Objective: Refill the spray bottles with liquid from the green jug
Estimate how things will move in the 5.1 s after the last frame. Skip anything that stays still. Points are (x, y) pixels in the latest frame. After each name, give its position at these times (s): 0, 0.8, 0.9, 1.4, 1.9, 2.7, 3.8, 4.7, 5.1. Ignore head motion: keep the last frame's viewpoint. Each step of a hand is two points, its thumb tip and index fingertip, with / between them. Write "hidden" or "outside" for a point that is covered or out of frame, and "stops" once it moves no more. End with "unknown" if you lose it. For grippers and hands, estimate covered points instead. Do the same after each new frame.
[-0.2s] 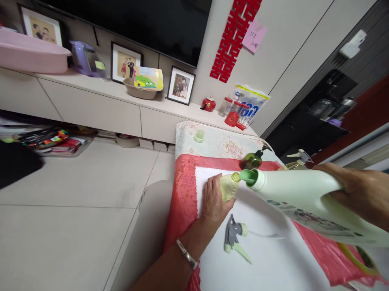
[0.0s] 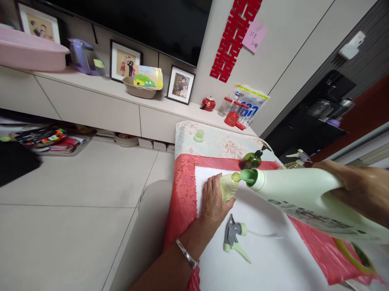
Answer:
large pale green detergent jug: (310, 200) (313, 197) (313, 197) (313, 195) (313, 195) stops
right hand: (333, 192)/(311, 173) (335, 184)/(314, 170) (335, 184)/(313, 170) (335, 182)/(314, 167) (335, 181)/(314, 167) (335, 181)/(315, 167) (337, 180)/(315, 165) stops

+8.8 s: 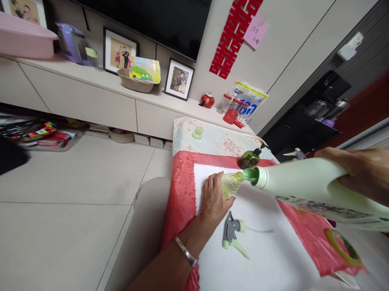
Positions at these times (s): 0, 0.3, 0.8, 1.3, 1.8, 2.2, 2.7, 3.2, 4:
yellow translucent spray bottle: (230, 185) (230, 185) (230, 185) (228, 185) (225, 183) (222, 183) (223, 182) (225, 184) (230, 191)
grey and green trigger spray head: (232, 230) (232, 230) (232, 230) (232, 230) (232, 230) (232, 230) (232, 230) (246, 225) (363, 164)
large pale green detergent jug: (314, 190) (313, 190) (313, 191) (309, 197) (295, 183) (268, 175) (279, 175) stops
left hand: (230, 196)/(224, 173) (230, 197)/(224, 173) (229, 197)/(224, 173) (229, 196)/(223, 171) (226, 195)/(222, 170) (222, 197)/(216, 170) (228, 197)/(219, 171) (229, 198)/(221, 173) (232, 206)/(227, 179)

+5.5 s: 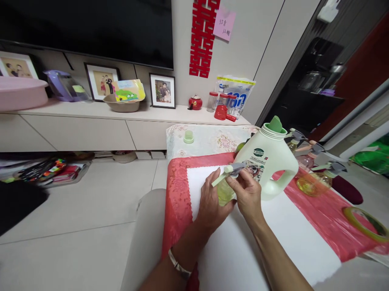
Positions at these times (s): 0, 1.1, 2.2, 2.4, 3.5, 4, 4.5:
yellow translucent spray bottle: (224, 191) (228, 189) (226, 192) (229, 187) (231, 193) (231, 192) (232, 195)
left hand: (232, 197)/(225, 174) (231, 194)/(225, 171) (225, 188)/(228, 170) (237, 181)/(231, 171) (233, 179)/(232, 173) (233, 177)/(228, 170) (231, 176)/(230, 170)
right hand: (227, 176)/(228, 175) (233, 178)/(231, 170) (228, 177)/(230, 170) (226, 179)/(232, 170) (231, 180)/(234, 174) (238, 178)/(229, 172) (234, 181)/(234, 173)

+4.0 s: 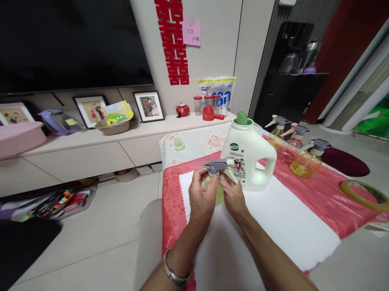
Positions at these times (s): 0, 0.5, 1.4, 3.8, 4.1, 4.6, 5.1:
yellow translucent spray bottle: (215, 190) (215, 193) (214, 193) hidden (230, 208) (260, 232) (332, 184)
grey and green trigger spray head: (218, 167) (215, 171) (212, 169) (224, 168) (237, 178) (285, 203) (361, 166)
right hand: (220, 176)/(213, 172) (215, 179)/(216, 171) (212, 182)/(214, 173) (218, 185)/(213, 180) (229, 195)/(221, 180) (272, 216)/(263, 204) (350, 164)/(352, 164)

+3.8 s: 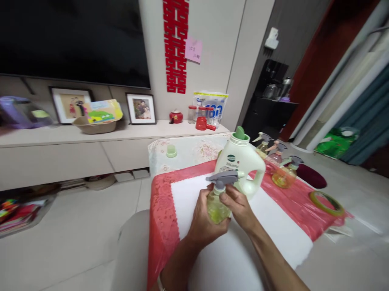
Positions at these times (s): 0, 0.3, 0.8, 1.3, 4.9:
yellow translucent spray bottle: hidden (224, 217) (251, 238) (303, 195) (279, 190)
grey and green trigger spray head: (224, 178) (235, 187) (271, 210) (322, 180) (299, 176)
right hand: (218, 194)/(211, 189) (229, 203)/(220, 189) (266, 221)/(257, 212) (316, 177)/(317, 178) (227, 193)/(220, 176)

